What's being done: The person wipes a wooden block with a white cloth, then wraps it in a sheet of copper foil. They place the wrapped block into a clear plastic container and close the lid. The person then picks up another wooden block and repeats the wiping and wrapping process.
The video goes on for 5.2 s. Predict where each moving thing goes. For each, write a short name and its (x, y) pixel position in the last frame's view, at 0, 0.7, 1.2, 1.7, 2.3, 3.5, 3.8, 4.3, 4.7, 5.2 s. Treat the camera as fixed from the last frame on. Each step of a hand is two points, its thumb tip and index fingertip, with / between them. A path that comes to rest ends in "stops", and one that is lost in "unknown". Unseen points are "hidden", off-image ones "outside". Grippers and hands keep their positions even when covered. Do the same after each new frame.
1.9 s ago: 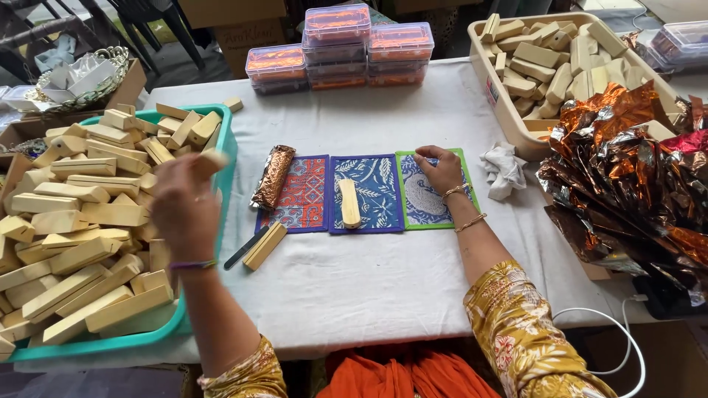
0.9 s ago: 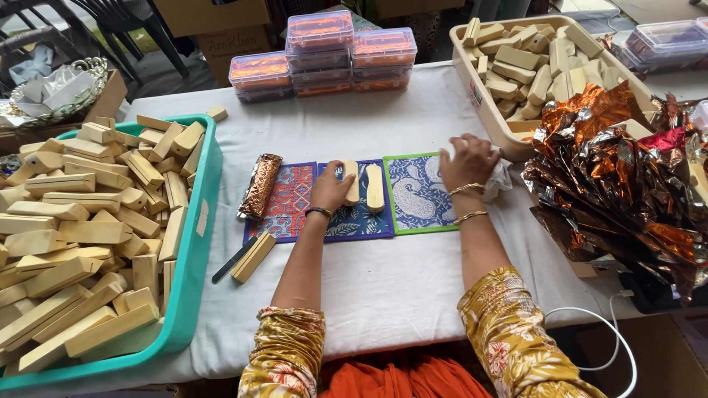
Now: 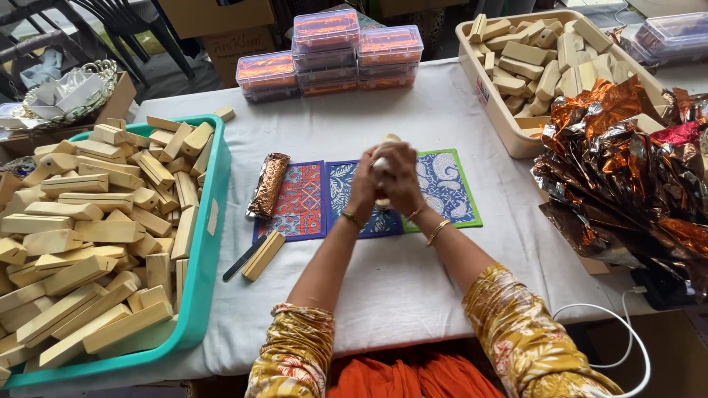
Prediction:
pale wooden block: (389, 149) (382, 148) (377, 147) (405, 164) (412, 169) (375, 146) (404, 159) (336, 168) (400, 165) (362, 153)
white cloth: (382, 166) (393, 158) (390, 154) (421, 147) (438, 140) (385, 159) (419, 139) (352, 183) (418, 139) (377, 171)
left hand: (372, 156)/(384, 149) (381, 158)/(391, 148) (373, 157)/(375, 147) (396, 164)/(395, 150) (398, 161)/(411, 167) (367, 153)/(366, 141) (401, 160)/(398, 146) (324, 146)/(325, 146) (402, 164)/(385, 142) (350, 146)/(342, 144)
right hand: (375, 174)/(373, 163) (387, 153)/(397, 124) (384, 154)/(390, 138) (419, 140)/(414, 135) (427, 131)/(419, 125) (384, 153)/(378, 150) (417, 135)/(421, 126) (345, 188)/(351, 169) (411, 137)/(409, 129) (381, 154)/(385, 147)

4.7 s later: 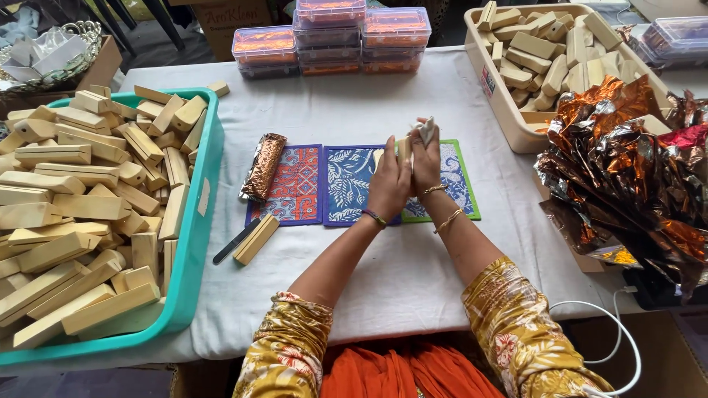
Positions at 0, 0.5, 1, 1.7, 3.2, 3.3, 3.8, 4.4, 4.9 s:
pale wooden block: (405, 158) (365, 144) (364, 159) (354, 151) (368, 130) (366, 129) hidden hidden (361, 144)
white cloth: (424, 133) (380, 164) (392, 152) (369, 166) (361, 144) (356, 147) (371, 148) (402, 143) (367, 165)
left hand: (406, 157)/(391, 134) (353, 136)/(344, 134) (346, 136)/(343, 122) (344, 136)/(346, 128) (352, 138)/(369, 135) (341, 136)/(370, 136) (359, 139)/(372, 138) (400, 153)/(394, 168) (351, 143)/(349, 126)
right hand: (417, 130)/(414, 121) (385, 146)/(390, 139) (386, 145)/(380, 143) (364, 165)/(361, 152) (372, 155)/(361, 135) (363, 159)/(356, 138) (376, 152)/(372, 135) (397, 137)/(400, 130) (374, 157)/(368, 148)

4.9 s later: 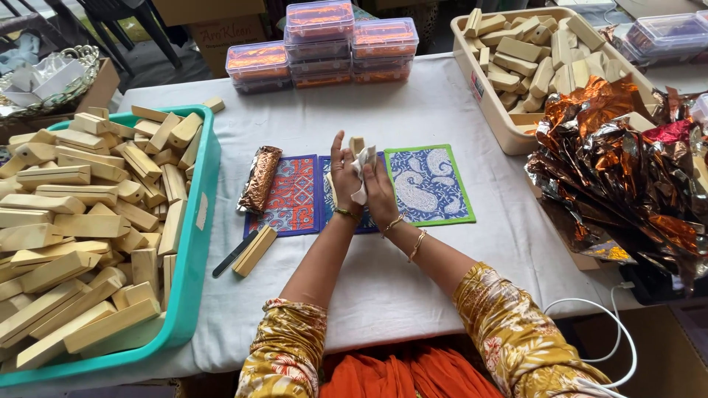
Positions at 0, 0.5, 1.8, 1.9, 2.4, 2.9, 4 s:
pale wooden block: (356, 150) (406, 178) (417, 173) (418, 172) (398, 160) (381, 149) (328, 167)
pale wooden block: (332, 188) (332, 188) (332, 188) (332, 188) hidden hidden (364, 179)
white cloth: (363, 171) (416, 143) (401, 141) (412, 135) (391, 144) (387, 154) (451, 155)
left hand: (347, 149)/(344, 133) (419, 169)/(417, 153) (391, 157)/(407, 158) (405, 163)/(412, 154) (382, 154)/(389, 155) (367, 153)/(365, 145) (549, 170)/(555, 160)
right hand: (370, 163)/(363, 154) (428, 136)/(415, 129) (397, 139)/(394, 120) (415, 131)/(406, 121) (387, 150)/(392, 132) (384, 152)/(381, 148) (358, 186)/(349, 169)

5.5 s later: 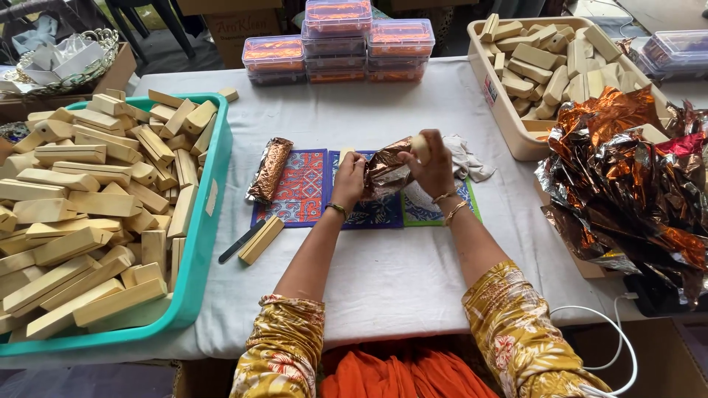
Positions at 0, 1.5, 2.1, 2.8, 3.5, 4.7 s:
pale wooden block: (346, 157) (346, 157) (325, 161) (408, 177) (415, 162) (390, 176)
pale wooden block: (420, 148) (382, 192) (391, 194) (391, 199) (399, 194) (386, 197)
left hand: (362, 157)/(364, 162) (385, 215)/(369, 164) (326, 172)/(309, 145) (377, 194)/(373, 174) (378, 202)/(377, 173) (370, 195)/(365, 179)
right hand: (395, 158)/(412, 140) (384, 201)/(374, 182) (399, 208)/(387, 185) (403, 211)/(395, 144) (404, 177)/(402, 154) (405, 194)/(401, 173)

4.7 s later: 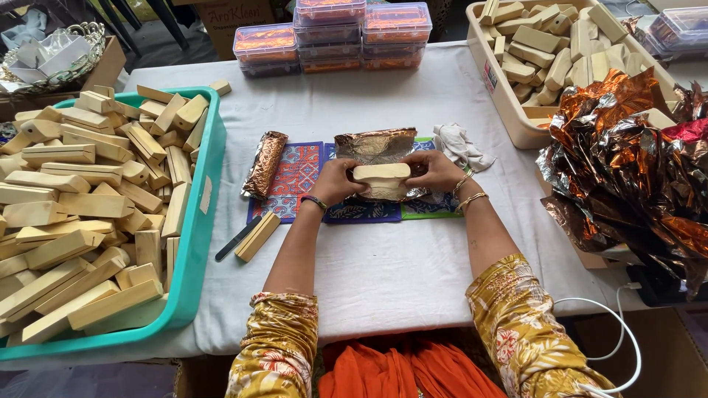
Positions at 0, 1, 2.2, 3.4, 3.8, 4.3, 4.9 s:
left hand: (368, 189)/(362, 173) (369, 201)/(366, 190) (364, 169)/(358, 171) (386, 188)/(385, 163) (387, 188)/(384, 157) (324, 141)/(299, 126) (340, 173)/(347, 163)
right hand: (404, 187)/(399, 165) (413, 191)/(396, 149) (398, 174)/(406, 173) (398, 160)/(400, 156) (397, 184)/(391, 159) stops

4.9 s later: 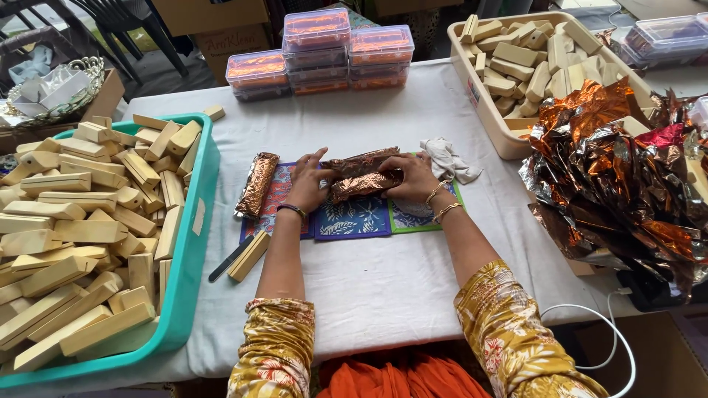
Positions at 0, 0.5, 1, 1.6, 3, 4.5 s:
copper foil sheet: (364, 176) (364, 175) (375, 176) (384, 177) (384, 175) (369, 177)
left hand: (330, 190)/(337, 179) (340, 162)/(328, 136) (354, 180)/(356, 177) (376, 196)/(374, 182) (371, 184)/(369, 182) (338, 165)/(308, 144)
right hand: (384, 198)/(380, 173) (384, 198)/(381, 173) (382, 203)/(382, 174) (381, 199)/(385, 176) (400, 181)/(392, 176) (394, 172)/(393, 170)

